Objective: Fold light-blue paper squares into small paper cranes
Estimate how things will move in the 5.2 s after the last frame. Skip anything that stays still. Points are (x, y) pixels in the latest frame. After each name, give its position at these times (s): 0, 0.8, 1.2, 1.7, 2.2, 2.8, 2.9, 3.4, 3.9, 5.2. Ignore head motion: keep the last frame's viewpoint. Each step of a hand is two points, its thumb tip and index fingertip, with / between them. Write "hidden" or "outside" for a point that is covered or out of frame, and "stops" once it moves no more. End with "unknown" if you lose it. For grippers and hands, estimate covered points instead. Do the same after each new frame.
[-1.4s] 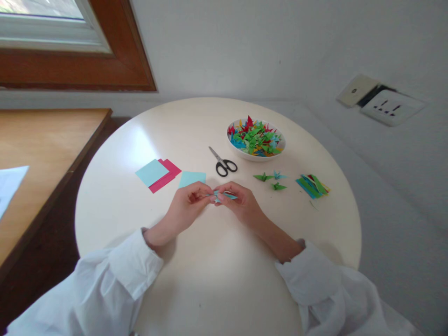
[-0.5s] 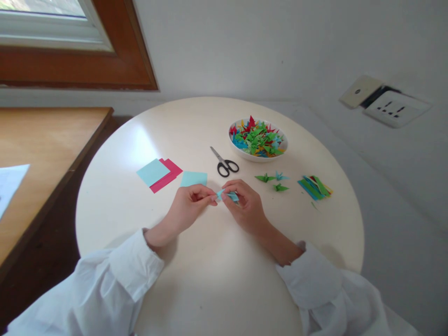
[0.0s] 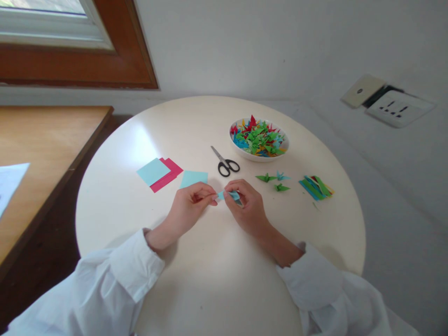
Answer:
partly folded light-blue paper crane: (223, 195) (223, 195) (223, 197) (223, 198) (224, 199) (223, 198) (224, 198) (222, 196) (217, 187) (212, 194)

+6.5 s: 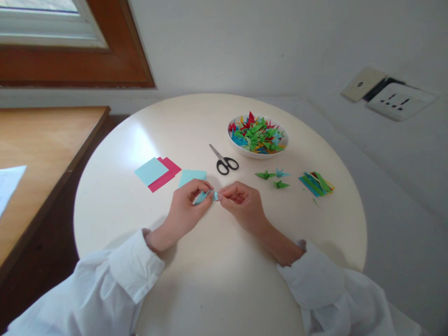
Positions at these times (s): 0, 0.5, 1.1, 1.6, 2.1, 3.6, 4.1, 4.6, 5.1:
partly folded light-blue paper crane: (212, 195) (211, 194) (211, 193) (212, 194) (217, 198) (216, 188) (215, 188) (214, 185) (217, 190)
left hand: (213, 194)/(211, 196) (212, 193)/(209, 194) (212, 192)/(210, 193) (213, 192)/(212, 191) (216, 190)/(214, 191) (220, 193)/(212, 185) stops
right hand: (219, 197)/(224, 201) (217, 194)/(226, 190) (217, 194)/(223, 192) (216, 194)/(223, 189) (224, 194)/(226, 193) (223, 190)/(218, 192) (221, 193)/(214, 192) (224, 194)/(214, 194) (222, 191)/(224, 194)

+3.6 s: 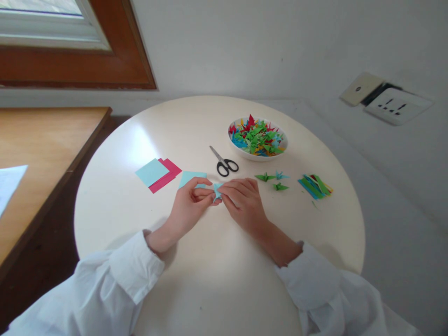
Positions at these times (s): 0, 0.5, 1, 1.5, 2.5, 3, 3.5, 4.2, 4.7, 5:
partly folded light-blue paper crane: (216, 189) (215, 190) (215, 187) (218, 191) (221, 193) (223, 190) (225, 191) (222, 197) stops
left hand: (220, 194)/(212, 187) (219, 194)/(211, 186) (218, 194)/(211, 185) (212, 199)/(214, 187) (218, 202)/(223, 193) (211, 192)/(214, 193) (217, 194)/(218, 196) (219, 193)/(217, 200) (217, 203)/(215, 205) (220, 202)/(217, 202)
right hand: (223, 192)/(218, 194) (221, 195)/(214, 194) (224, 196)/(214, 196) (222, 193)/(224, 196) (228, 189)/(231, 197) (224, 193)/(230, 181) (222, 196)/(223, 186) (221, 194)/(223, 197) stops

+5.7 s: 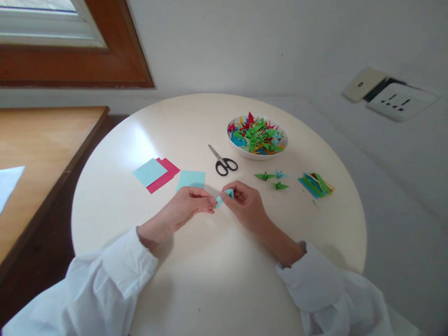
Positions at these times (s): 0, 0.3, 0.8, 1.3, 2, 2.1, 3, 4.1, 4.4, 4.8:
left hand: (218, 206)/(216, 204) (219, 202)/(214, 203) (218, 201)/(209, 196) (217, 202)/(210, 197) (219, 197)/(210, 199) (219, 196)/(210, 197) (224, 198)/(212, 195) (217, 194)/(211, 193) (217, 195)/(212, 194) (212, 197)/(208, 194)

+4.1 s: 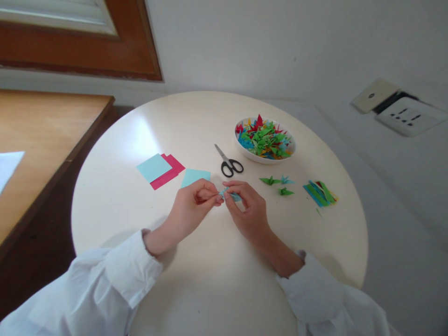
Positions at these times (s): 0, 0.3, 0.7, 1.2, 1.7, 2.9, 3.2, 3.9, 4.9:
partly folded light-blue paper crane: (225, 195) (225, 196) (223, 193) (216, 192) stops
left hand: (223, 197)/(217, 195) (223, 197)/(218, 196) (218, 198)/(214, 195) (224, 196)/(222, 186) (220, 195)/(220, 197) (219, 195)/(216, 196) stops

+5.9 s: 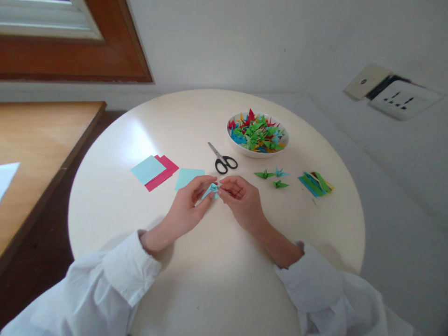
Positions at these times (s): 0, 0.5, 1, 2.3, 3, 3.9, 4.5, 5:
partly folded light-blue paper crane: (212, 189) (214, 188) (212, 187) (214, 187) (220, 183) (217, 187) (219, 191) (222, 194)
left hand: (216, 194)/(217, 181) (216, 188)/(214, 183) (214, 187)/(212, 183) (214, 193)/(208, 196) (211, 194)/(218, 193) (212, 193)/(217, 185) (215, 194)/(215, 196) (218, 193)/(215, 201)
right hand: (216, 191)/(222, 185) (219, 189)/(220, 185) (220, 194)/(212, 187) (222, 188)/(227, 185) (216, 191)/(223, 188) (228, 190)/(222, 193) (219, 195)/(220, 195) (221, 191)/(222, 195)

